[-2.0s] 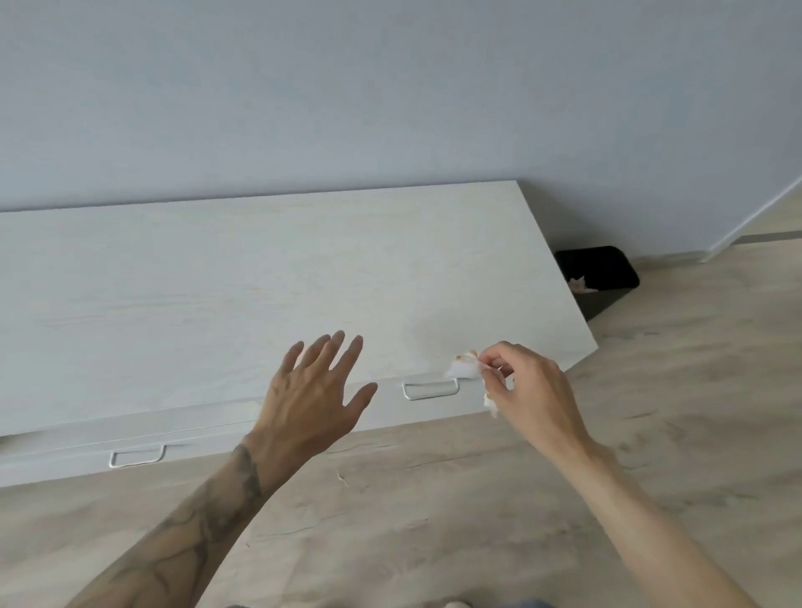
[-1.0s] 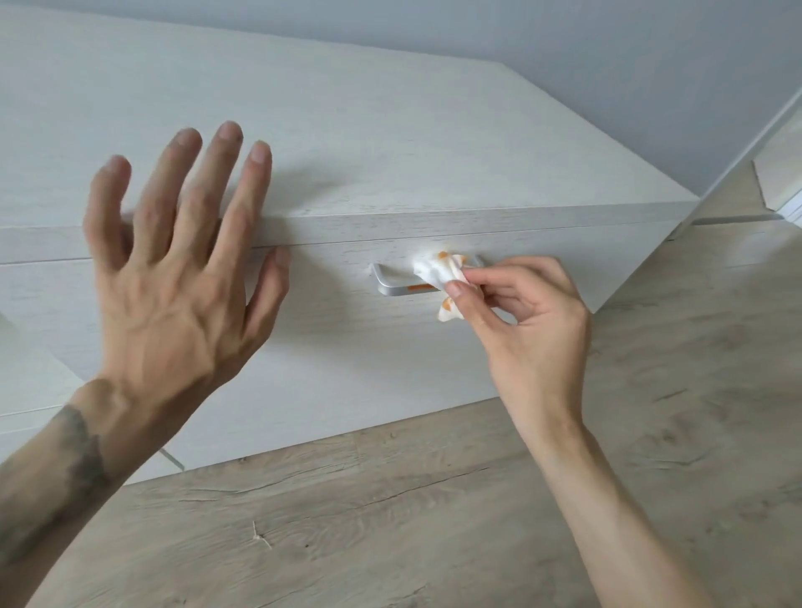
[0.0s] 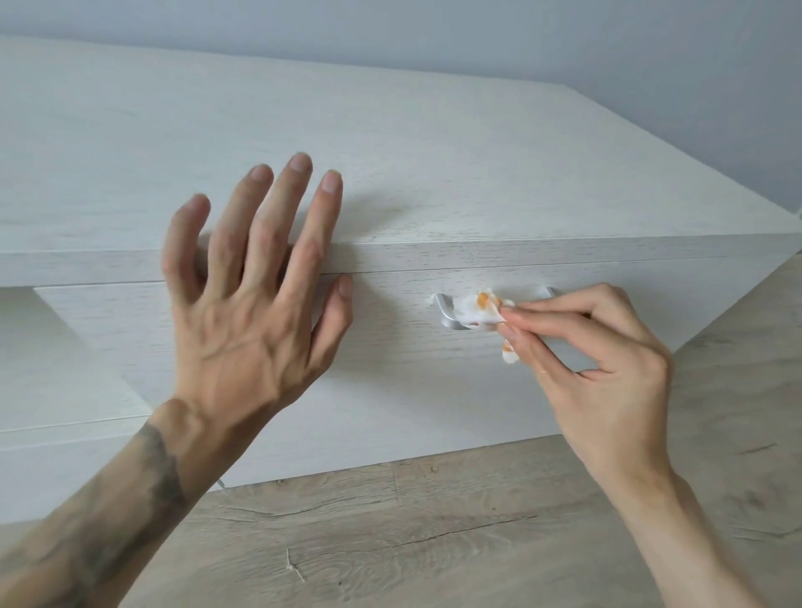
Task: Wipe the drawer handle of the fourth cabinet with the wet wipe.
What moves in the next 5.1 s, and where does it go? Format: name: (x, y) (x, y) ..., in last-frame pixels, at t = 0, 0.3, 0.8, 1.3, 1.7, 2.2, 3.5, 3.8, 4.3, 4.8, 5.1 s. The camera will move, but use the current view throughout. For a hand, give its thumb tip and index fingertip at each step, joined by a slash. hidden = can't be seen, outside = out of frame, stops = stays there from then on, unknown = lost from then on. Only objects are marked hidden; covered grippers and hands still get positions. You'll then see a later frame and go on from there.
stained white wet wipe: (482, 311) (469, 311) (449, 309) (492, 323) (443, 331) (436, 328) (455, 331) (458, 332) (439, 323) (461, 330) (546, 336)
left hand: (326, 268)/(306, 173) (325, 267)/(303, 175) (327, 274)/(303, 184) stops
right hand: (514, 326)/(515, 309) (504, 326)/(503, 311) (479, 328)/(479, 318) (531, 336)/(517, 318) (477, 336)/(476, 335) (472, 327)/(466, 327) (449, 303)/(447, 320) (449, 304)/(448, 323) (475, 321)/(470, 315) (492, 332)/(500, 317) (579, 317)/(594, 304)

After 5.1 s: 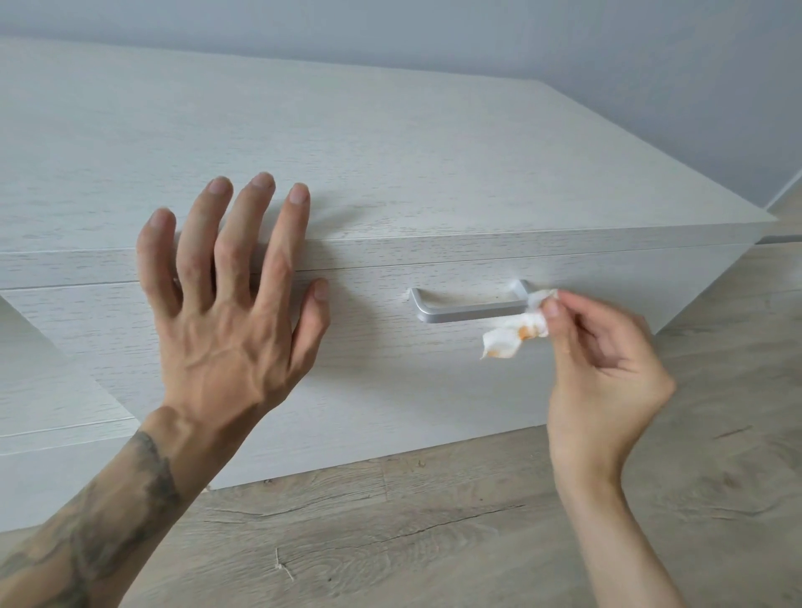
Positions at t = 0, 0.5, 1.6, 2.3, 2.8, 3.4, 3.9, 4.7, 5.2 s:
stained white wet wipe: (520, 328) (509, 328) (453, 335) (424, 338) (473, 328) (272, 355) outside outside outside
left hand: (302, 273)/(269, 186) (302, 274)/(269, 185) (303, 272)/(270, 183) (301, 272)/(269, 185) (303, 271)/(270, 184) (189, 351)/(183, 253) outside outside outside
right hand: (551, 309)/(565, 296) (541, 304)/(549, 297) (470, 330)/(477, 320) (444, 329)/(444, 326) (489, 314)/(493, 305) (288, 339)/(287, 334) outside outside outside

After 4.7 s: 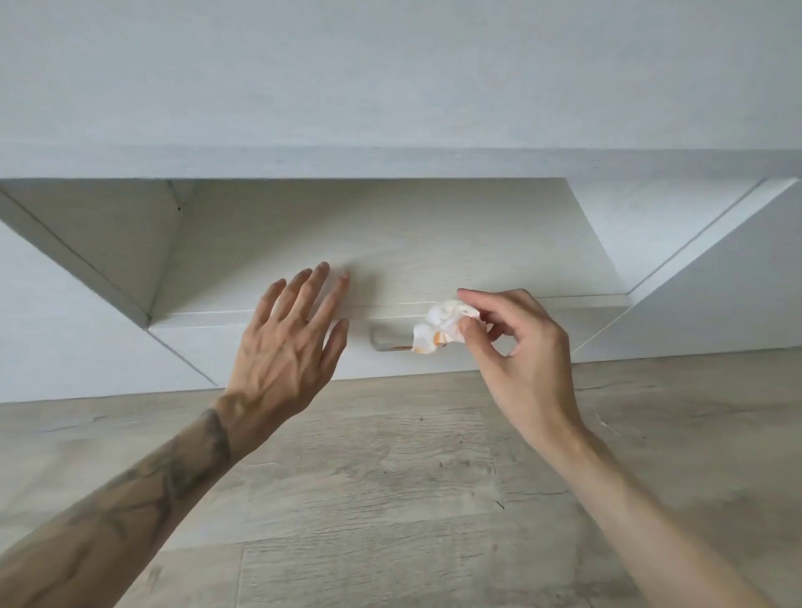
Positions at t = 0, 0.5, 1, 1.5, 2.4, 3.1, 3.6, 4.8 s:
stained white wet wipe: (444, 325) (409, 339) (389, 342) (417, 342) (463, 329) (414, 345) (391, 343) (379, 338)
right hand: (470, 323)/(460, 298) (422, 359)/(427, 350) (414, 348)/(414, 345) (441, 342)/(442, 340) (492, 343)/(484, 332) (427, 346)/(424, 336) (401, 346)/(401, 341) (378, 339)/(379, 346)

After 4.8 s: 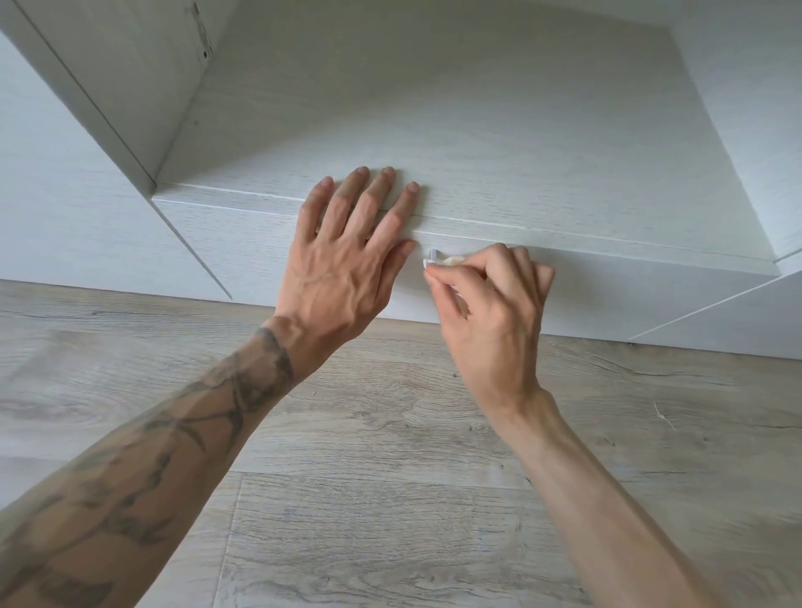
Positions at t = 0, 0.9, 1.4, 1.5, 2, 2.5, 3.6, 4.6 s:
stained white wet wipe: (445, 262) (442, 278) (445, 273) (441, 272) (499, 288) (503, 293) (467, 296) (496, 303)
right hand: (442, 263)/(442, 273) (438, 250)/(435, 265) (454, 269)/(454, 278) (449, 271)/(451, 280) (514, 286)/(519, 283) (527, 282)/(534, 267) (482, 291)/(485, 286) (516, 290)/(518, 287)

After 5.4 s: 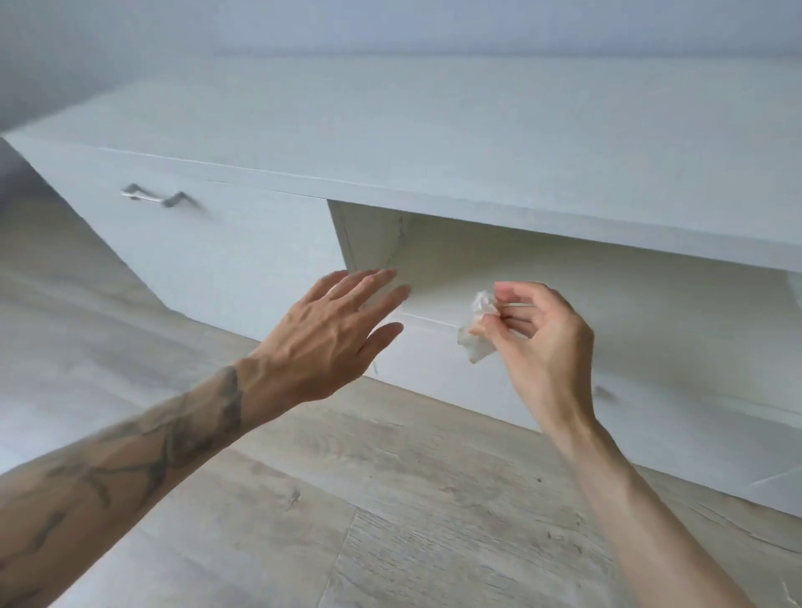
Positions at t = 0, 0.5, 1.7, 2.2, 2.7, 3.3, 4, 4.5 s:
stained white wet wipe: (480, 327) (257, 225) (142, 205) (158, 201) (154, 203) (154, 206) (131, 189) (127, 188)
left hand: (396, 322)/(400, 287) (175, 236)/(196, 198) (84, 159)/(87, 122) (101, 165)/(81, 120) (108, 164)/(87, 122) stops
right hand: (486, 316)/(493, 290) (276, 204)/(258, 193) (158, 188)/(143, 177) (159, 203)/(162, 198) (155, 202)/(155, 194) (153, 203)/(157, 197) (130, 197)/(130, 196) (123, 192)/(128, 198)

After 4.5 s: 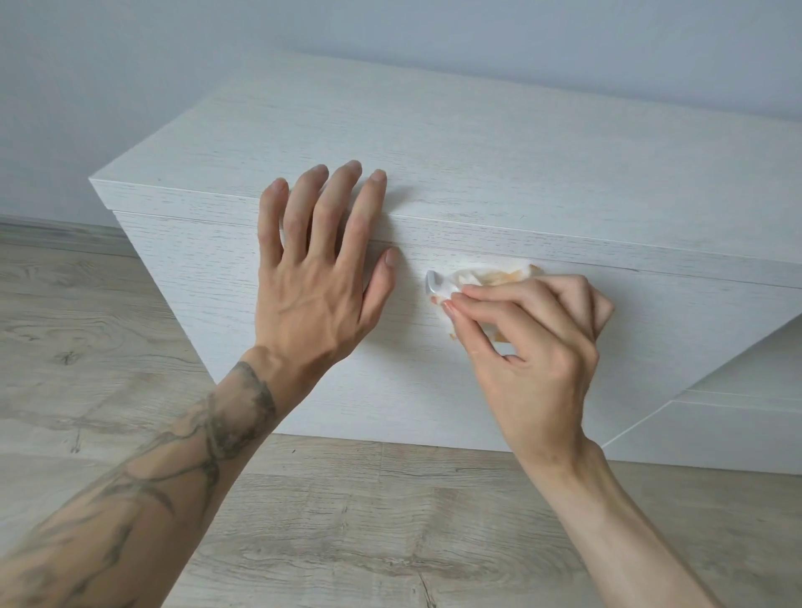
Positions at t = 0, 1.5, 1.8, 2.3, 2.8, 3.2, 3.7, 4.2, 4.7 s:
stained white wet wipe: (466, 287) (448, 306) (485, 286) (474, 277) (425, 303) (423, 307) (474, 318) (502, 320) (522, 325)
right hand: (460, 294)/(461, 302) (439, 278)/(437, 293) (473, 302)/(470, 303) (456, 300)/(453, 295) (445, 297)/(430, 288) (449, 297)/(440, 299) (507, 311)/(507, 313) (507, 321)/(518, 316) (550, 317)/(555, 290)

